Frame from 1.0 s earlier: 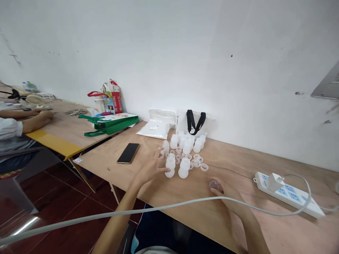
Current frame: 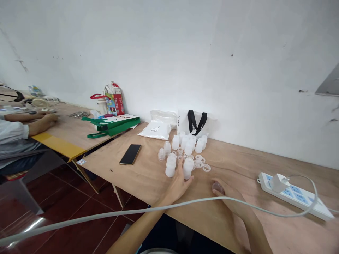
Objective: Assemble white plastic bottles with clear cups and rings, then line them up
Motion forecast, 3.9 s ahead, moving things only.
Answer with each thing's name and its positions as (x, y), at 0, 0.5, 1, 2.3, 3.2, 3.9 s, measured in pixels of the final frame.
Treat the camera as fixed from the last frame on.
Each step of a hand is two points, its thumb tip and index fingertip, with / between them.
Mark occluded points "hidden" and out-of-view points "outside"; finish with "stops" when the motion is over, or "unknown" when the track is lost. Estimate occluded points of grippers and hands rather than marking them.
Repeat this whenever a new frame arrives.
white plastic bottle: (171, 165) (171, 165) (171, 165) (170, 165) (190, 175) (190, 175)
white plastic bottle: (188, 168) (200, 182) (199, 184) (202, 181) (206, 179) (202, 177)
clear plastic cup cap: (218, 188) (222, 175) (215, 181) (211, 175) (210, 172) (205, 169)
left hand: (193, 177)/(185, 158) (203, 192)/(201, 179) (205, 195)/(201, 181) (177, 174)/(172, 157) (183, 185)/(190, 175) (183, 181)/(189, 175)
right hand: (214, 189)/(211, 181) (217, 179)/(217, 171) (213, 184)/(212, 176) (202, 179)/(209, 167) (204, 191)/(205, 177) (208, 191)/(202, 181)

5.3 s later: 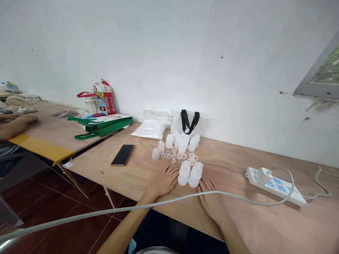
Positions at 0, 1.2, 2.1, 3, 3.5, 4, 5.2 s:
white plastic bottle: (184, 174) (184, 174) (184, 174) (184, 175) (205, 170) (221, 166) (217, 162)
white plastic bottle: (195, 175) (195, 175) (195, 175) (195, 175) hidden hidden (223, 153)
clear plastic cup cap: (199, 167) (199, 167) (199, 167) (198, 167) hidden hidden (224, 148)
left hand: (177, 179)/(183, 173) (177, 179)/(182, 173) (177, 179)/(183, 173) (182, 186)/(187, 168) unknown
right hand: (200, 188)/(196, 179) (200, 188)/(195, 180) (200, 188)/(195, 179) (196, 189)/(198, 173) unknown

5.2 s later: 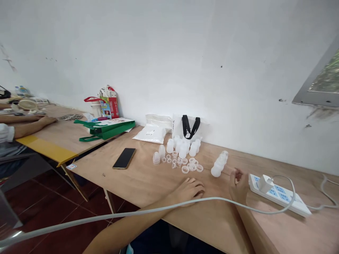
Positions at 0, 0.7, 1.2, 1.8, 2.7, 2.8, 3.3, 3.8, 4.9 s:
white plastic ring: (193, 168) (193, 168) (193, 167) (193, 168) (193, 174) (192, 175) hidden hidden hidden
left hand: (203, 195)/(205, 194) (180, 167)/(180, 162) (180, 164)/(181, 160) (178, 162)/(179, 162) (181, 174)/(181, 175) (180, 173)/(179, 174) (184, 179)/(182, 176) (180, 180)/(185, 175) (192, 188)/(192, 180)
right hand: (233, 172)/(234, 169) (197, 175)/(193, 168) (195, 172)/(193, 169) (194, 172)/(193, 173) (191, 177)/(193, 179) (190, 178)/(192, 179) (187, 179)/(189, 179) (190, 178)/(189, 179) (193, 170)/(189, 169)

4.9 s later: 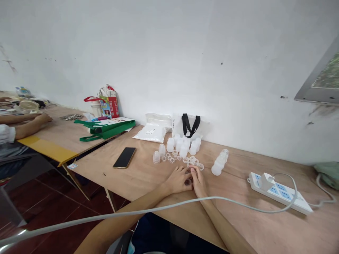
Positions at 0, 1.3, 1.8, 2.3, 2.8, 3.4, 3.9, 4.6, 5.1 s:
clear plastic cup cap: hidden hidden hidden (176, 153) (204, 175) (203, 179) stops
left hand: (192, 186)/(192, 178) (163, 155)/(155, 146) (164, 151)/(161, 145) (181, 156)/(177, 149) (206, 183)/(203, 172) (203, 172)/(200, 167) (180, 143)/(178, 138) (197, 147)/(197, 142) (201, 148)/(202, 140)
right hand: (193, 169)/(189, 168) (191, 169)/(187, 170) (191, 168)/(188, 170) (199, 166)/(196, 166) (215, 166)/(211, 164) (216, 166)/(212, 164) (215, 165)/(210, 164) (214, 164)/(207, 164) (213, 163)/(207, 164)

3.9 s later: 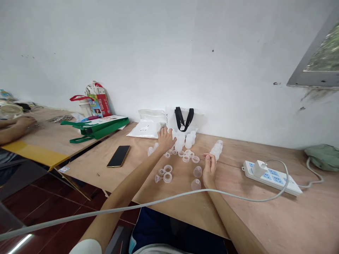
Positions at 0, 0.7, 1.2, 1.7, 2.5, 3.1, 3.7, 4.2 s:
white plastic bottle body: (189, 142) hidden hidden hidden (196, 139) (196, 136) (181, 180) (186, 181)
white plastic bottle body: (193, 137) hidden hidden hidden hidden (189, 123) (184, 163) (184, 164)
left hand: (175, 137)/(172, 132) (191, 140)/(192, 135) (196, 141)/(196, 133) (196, 141)/(197, 135) (203, 140)/(201, 137) (206, 135)/(205, 134) (185, 181)/(191, 179) (185, 181)/(197, 183)

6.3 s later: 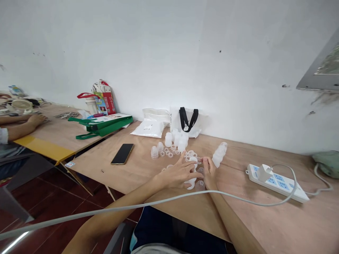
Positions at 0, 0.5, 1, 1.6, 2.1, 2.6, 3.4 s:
left hand: (191, 184)/(202, 178) (191, 180)/(201, 174) (188, 179)/(197, 172) (188, 178)/(197, 172) (188, 175)/(196, 174) (186, 181)/(197, 176) (168, 183)/(168, 164)
right hand: (206, 158)/(200, 162) (206, 159)/(201, 162) (205, 158)/(200, 161) (198, 163)/(194, 158) unknown

